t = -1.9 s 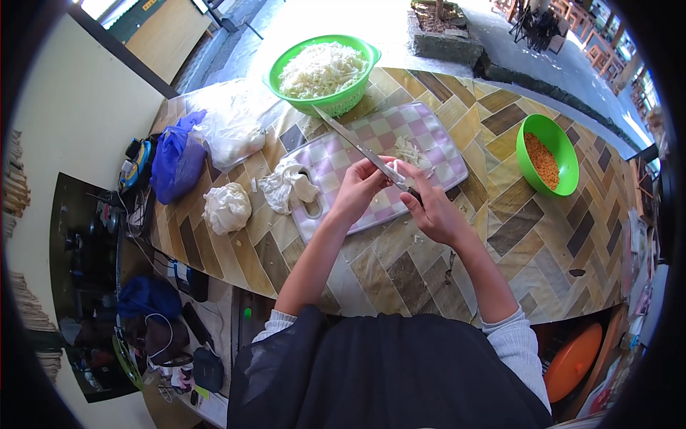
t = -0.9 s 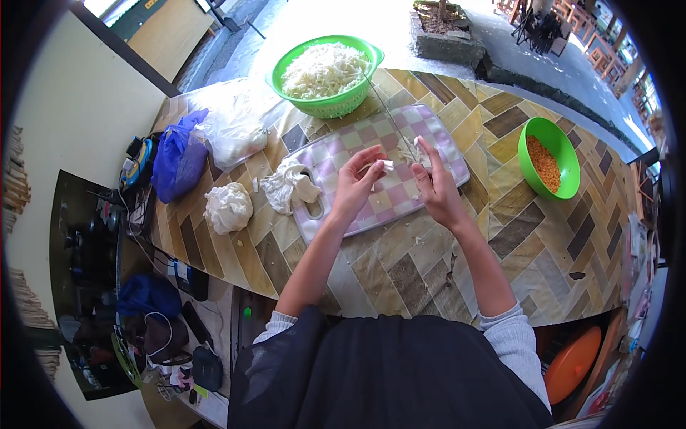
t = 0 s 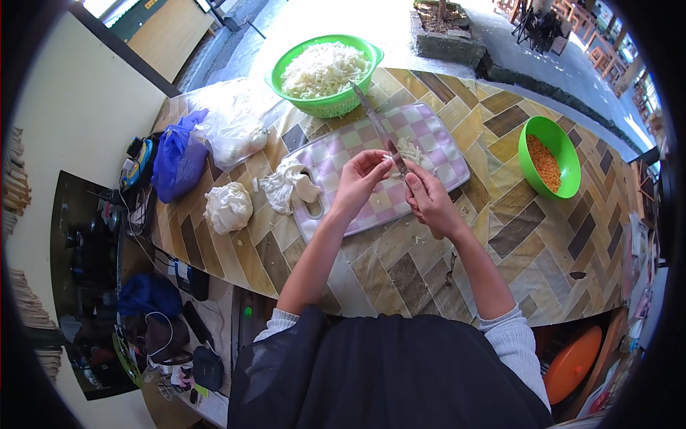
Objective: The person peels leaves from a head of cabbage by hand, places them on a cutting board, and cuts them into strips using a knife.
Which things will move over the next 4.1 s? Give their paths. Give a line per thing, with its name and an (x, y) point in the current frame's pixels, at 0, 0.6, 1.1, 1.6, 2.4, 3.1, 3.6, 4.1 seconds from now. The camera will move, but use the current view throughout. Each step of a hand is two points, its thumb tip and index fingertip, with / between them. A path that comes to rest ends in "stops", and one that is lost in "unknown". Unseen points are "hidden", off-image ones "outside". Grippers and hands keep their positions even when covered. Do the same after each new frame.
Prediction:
long knife with black and wooden handle: (394, 154) (412, 145) (403, 152) (411, 143) (395, 170) (378, 183) (369, 174) (370, 178)
small white cabbage piece: (387, 159) (391, 161) (394, 156) (388, 157) (373, 183) (372, 184) (371, 181) hidden
left hand: (389, 162)/(388, 156) (383, 156)/(380, 150) (387, 154)/(383, 146) (382, 155)/(381, 148) (370, 189)/(368, 182) stops
right hand: (407, 176)/(396, 163) (416, 166)/(421, 144) (413, 170)/(402, 157) (417, 166)/(418, 150) (406, 195)/(402, 170) (397, 210)/(389, 181) (388, 203)/(380, 173) (388, 214)/(380, 182)

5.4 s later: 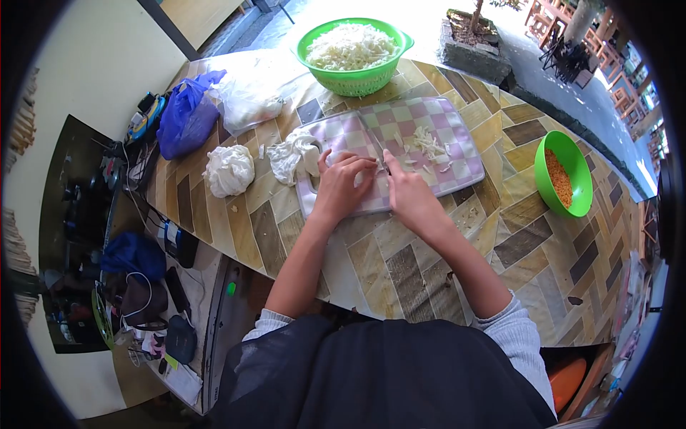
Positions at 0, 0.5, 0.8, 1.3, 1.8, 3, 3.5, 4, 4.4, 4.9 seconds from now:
long knife with black and wooden handle: (383, 157) (377, 156) (381, 161) (379, 158) (381, 154) (375, 161) (373, 160) (373, 167) (366, 154) (414, 154)
left hand: (372, 174)/(374, 167) (371, 172)/(372, 168) (371, 174)/(372, 167) (371, 174)/(371, 168) (370, 173)/(369, 167) (367, 168)/(365, 163) (367, 167)/(362, 158) (366, 167)/(358, 158) (366, 168)/(362, 159) (396, 170)/(394, 158)
right hand: (393, 184)/(389, 150) (390, 186)/(386, 153) (393, 199)/(389, 162) (390, 194)/(386, 157) (388, 184)/(386, 149) (386, 198)/(382, 164) (380, 193)/(380, 163) (380, 193)/(380, 163) (375, 191)/(373, 155) (426, 179)/(427, 147)

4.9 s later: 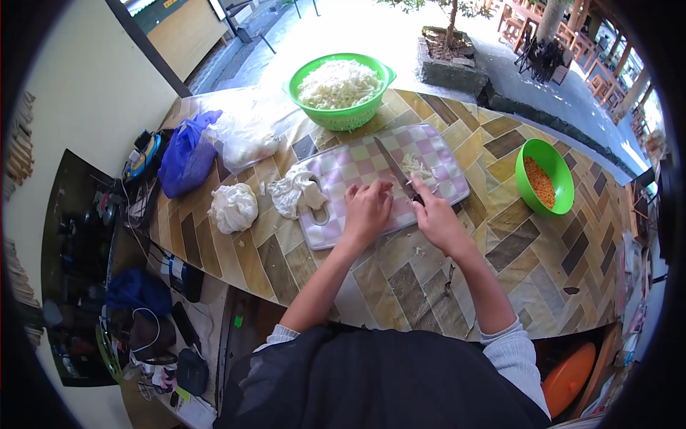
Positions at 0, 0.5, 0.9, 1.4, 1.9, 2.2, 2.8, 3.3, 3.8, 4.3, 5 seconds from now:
long knife with black and wooden handle: (404, 181) (401, 189) (376, 191) (394, 186) (386, 191) (385, 192) (390, 181) (361, 204) (348, 191) (384, 197) (407, 194)
large crumpled cabbage leaf: (296, 192) (296, 192) (298, 190) (298, 200) (298, 195) (301, 200) (343, 194) (346, 194) (338, 196) (293, 195) (295, 197)
left hand: (389, 197)/(387, 186) (376, 193)/(369, 172) (301, 179)/(290, 164) (301, 182)/(289, 171) (300, 205)/(281, 183) (303, 200)/(289, 183) (346, 193)/(328, 175) (344, 196)/(326, 181) (342, 195)/(326, 178) (328, 191)/(329, 168) (351, 173)/(345, 179)
right hand: (417, 203)/(415, 173) (414, 205)/(413, 183) (391, 205)/(381, 183) (407, 204)/(398, 177) (403, 208)/(394, 180) (403, 212)/(396, 185) (406, 202)/(400, 172) (382, 239)/(366, 202) (367, 221)/(354, 187) (395, 223)/(397, 201) (419, 219)/(424, 203)

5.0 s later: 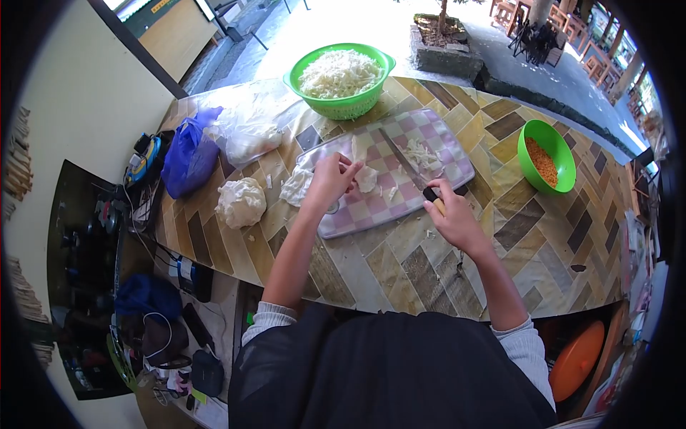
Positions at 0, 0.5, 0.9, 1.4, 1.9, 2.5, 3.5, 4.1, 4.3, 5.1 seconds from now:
long knife with black and wooden handle: (415, 177) (412, 182) (404, 181) (396, 179) (404, 170) (394, 176) (392, 176) (389, 171) (388, 180) (402, 181)
cut section of cabbage leaf: (366, 178) (365, 174) (379, 173) (384, 170) (382, 168) (382, 171) (380, 173) (382, 174) (380, 174) (363, 162)
left hand: (358, 160)/(352, 167) (361, 183)/(363, 169) (379, 182)/(380, 175) (380, 180)/(380, 172) (385, 176)/(378, 171) (385, 180)/(379, 170) (384, 179)/(376, 171) (383, 182)/(376, 171) (383, 182)/(376, 171) (361, 162)/(356, 164)
right hand: (428, 201)/(432, 186) (424, 202)/(436, 210) (415, 197)/(428, 206) (405, 198)/(416, 201) (415, 187)/(426, 197) (402, 195)/(413, 200) (400, 197)/(410, 203) (395, 191)/(404, 199) (393, 201)/(400, 207) (411, 203)/(422, 209)

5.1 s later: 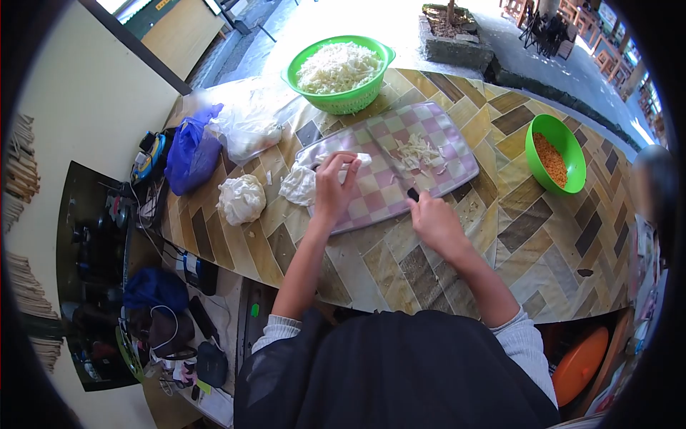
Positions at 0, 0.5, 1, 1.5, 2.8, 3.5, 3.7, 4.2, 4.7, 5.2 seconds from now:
long knife with black and wooden handle: (401, 178) (410, 165) (396, 177) (391, 176) (432, 153) (390, 170) (392, 176) (388, 166) (386, 164) (384, 170)
cut section of cabbage leaf: (358, 160) (377, 170) (375, 168) (376, 169) (381, 161) (374, 169) stops
left hand: (357, 159)/(353, 161) (379, 184)/(376, 172) (371, 178)/(376, 169) (371, 178)/(375, 169) (385, 158)/(387, 150) (378, 181)/(379, 175) stops
right hand: (409, 202)/(422, 207) (420, 186)/(434, 191) (408, 197)/(421, 200) (400, 197)/(413, 197) (441, 182)/(444, 180) (407, 202)/(401, 177) (413, 212)/(401, 180) (399, 190)/(396, 164) (394, 185)/(392, 161) (395, 198)/(391, 172)

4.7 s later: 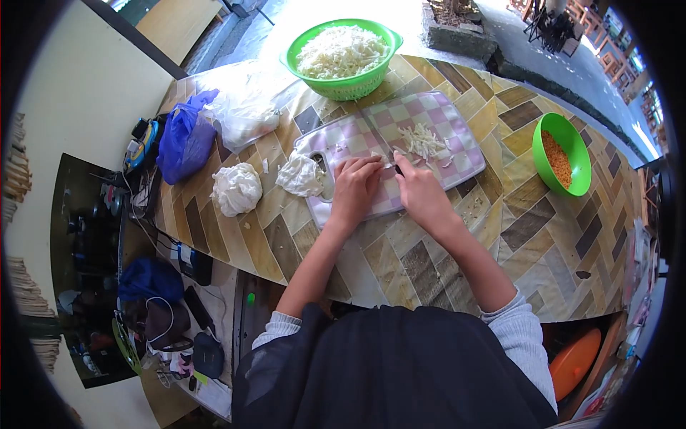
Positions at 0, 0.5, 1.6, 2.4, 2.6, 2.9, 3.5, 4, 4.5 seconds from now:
long knife with black and wooden handle: (390, 156) (388, 161) (388, 165) (381, 160) (384, 160) (385, 165) (386, 171) stops
left hand: (381, 172)/(381, 164) (378, 172)/(379, 165) (377, 172)/(378, 167) (374, 174)/(375, 168) (375, 174)/(374, 169) (374, 174)/(375, 171) (374, 174)/(373, 170) (372, 175)/(371, 172) (368, 184)/(371, 173)
right hand: (398, 177)/(396, 152) (398, 191)/(395, 163) (396, 197)/(395, 167) (393, 193)/(387, 160) (393, 182)/(390, 156) (395, 193)/(393, 165) (395, 188)/(392, 162) (396, 204)/(388, 170) (399, 207)/(390, 173)

